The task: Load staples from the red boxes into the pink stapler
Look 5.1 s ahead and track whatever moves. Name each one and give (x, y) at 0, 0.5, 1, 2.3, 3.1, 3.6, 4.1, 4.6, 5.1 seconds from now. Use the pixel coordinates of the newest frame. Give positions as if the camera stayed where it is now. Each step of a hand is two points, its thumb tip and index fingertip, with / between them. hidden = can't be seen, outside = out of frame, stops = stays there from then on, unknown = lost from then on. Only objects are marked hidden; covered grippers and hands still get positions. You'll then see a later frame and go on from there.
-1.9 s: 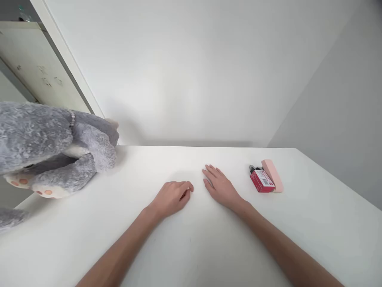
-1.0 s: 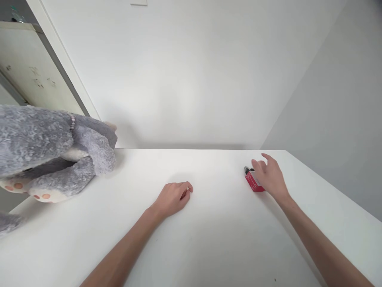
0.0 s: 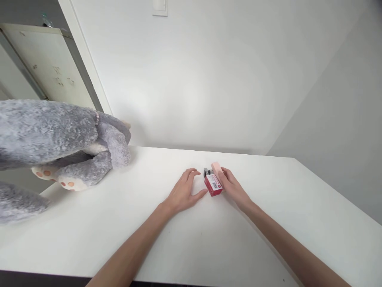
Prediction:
pink stapler: (217, 171) (203, 180) stops
red and white staple box: (214, 183) (195, 185) (194, 185) (168, 165) (156, 165) hidden hidden hidden (156, 177)
red and white staple box: (212, 188) (196, 195) (195, 195) (170, 170) (159, 170) (161, 170) (159, 170) (163, 168) (164, 172)
red and white staple box: (211, 192) (195, 196) (194, 197) (175, 173) stops
small black staple remover: (207, 171) (194, 174) (196, 176) stops
left hand: (205, 190)/(201, 176) (211, 201)/(198, 168) (201, 205)/(194, 168) (178, 170)/(164, 156) (163, 164)/(150, 158) (154, 164)/(156, 163) (147, 169)/(141, 158) (159, 167)/(161, 163) (191, 181)/(195, 174)
right hand: (219, 170)/(218, 168) (208, 171)/(205, 170) (214, 172)/(210, 172) stops

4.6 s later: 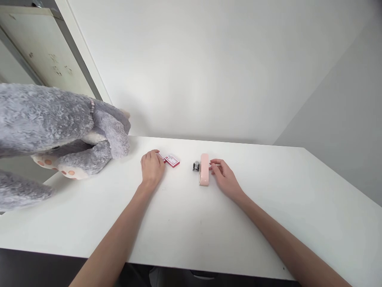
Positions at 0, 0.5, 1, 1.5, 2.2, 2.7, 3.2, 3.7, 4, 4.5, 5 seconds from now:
pink stapler: (204, 169) (204, 169) (204, 169) (204, 168) (204, 167) (207, 170) (208, 171) (209, 171) (211, 172) (215, 172) (216, 174)
left hand: (158, 157)/(160, 153) (191, 170)/(195, 163) (188, 168)/(190, 158) (183, 166)/(183, 154) (195, 170)/(197, 169) (201, 174)/(197, 178) (203, 177)/(191, 182) (205, 181)/(199, 183) (205, 182)/(200, 182) (205, 182)/(206, 178) (201, 178)/(207, 178)
right hand: (213, 163)/(210, 163) (213, 163)/(211, 163) (213, 163)/(210, 163) (205, 172)/(208, 160) (208, 173)/(205, 167) (205, 173)/(206, 167) (205, 173)/(206, 170) (208, 170)/(207, 168) (210, 168)/(207, 165) (218, 165)/(212, 163) (218, 166)/(216, 168)

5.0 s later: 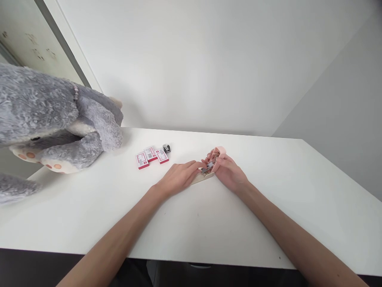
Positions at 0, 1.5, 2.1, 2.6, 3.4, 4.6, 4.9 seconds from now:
pink stapler: (214, 167) (211, 166) (208, 159) (205, 158) (218, 156) stops
red and white staple box: (162, 155) (162, 155) (162, 155) (162, 155) (162, 155) (196, 159) (205, 162)
silver strip of staples: hidden (187, 154) (195, 162) (201, 169) hidden (205, 171) (207, 170)
left hand: (198, 171)/(204, 170) (187, 147)/(185, 155) (195, 154)/(192, 157) (204, 162)/(200, 162) (192, 156)/(190, 160) (203, 172)/(199, 153) (209, 186)/(203, 153)
right hand: (216, 158)/(214, 160) (218, 156)/(219, 155) (219, 160)/(223, 153) (218, 159)/(219, 150) (207, 167)/(205, 167) (205, 172)/(203, 174) (210, 169)/(205, 170)

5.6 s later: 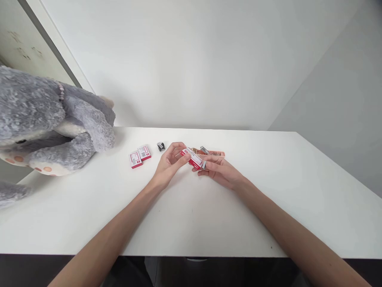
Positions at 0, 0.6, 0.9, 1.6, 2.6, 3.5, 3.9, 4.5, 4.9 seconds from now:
pink stapler: (204, 152) (204, 152) (204, 152) (204, 152) (204, 152) (204, 152) (199, 154) (192, 154) (195, 151)
red and white staple box: (194, 158) (192, 154) (193, 152) (190, 150) (190, 160) (156, 151) (154, 154) stops
silver strip of staples: (204, 165) (206, 156) (204, 154) hidden hidden hidden hidden hidden hidden
left hand: (189, 155)/(185, 149) (188, 151)/(186, 149) (194, 157)/(184, 158) (189, 153)/(178, 149) (190, 152)/(193, 144) (161, 148)/(159, 142) (177, 151)/(175, 143) (181, 149)/(183, 149) (182, 149)/(183, 148)
right hand: (205, 164)/(199, 164) (209, 153)/(204, 154) (204, 155)/(204, 153) (213, 147)/(207, 142) (197, 166)/(195, 154) (221, 146)/(219, 146) (214, 161)/(211, 151) (203, 159)/(206, 152) (218, 144)/(216, 143)

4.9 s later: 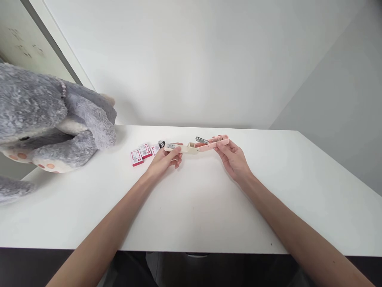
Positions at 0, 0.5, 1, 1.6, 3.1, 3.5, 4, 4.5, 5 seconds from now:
pink stapler: (196, 147) (204, 158) (202, 160) (199, 162) (196, 151) (195, 156) (177, 146) (165, 144) (165, 144)
left hand: (183, 147)/(184, 146) (193, 157)/(191, 157) (196, 162)/(194, 162) (197, 164)/(196, 162) (186, 156)/(188, 146) (196, 170)/(207, 159) (185, 157)/(184, 142) (182, 159)/(189, 152) (190, 172)/(196, 174)
right hand: (220, 142)/(217, 141) (215, 144)/(212, 139) (209, 150)/(208, 142) (206, 155)/(204, 146) (201, 159)/(204, 160) (197, 163)/(199, 163) (199, 164)/(199, 153) (201, 165)/(198, 154) (200, 167)/(195, 162)

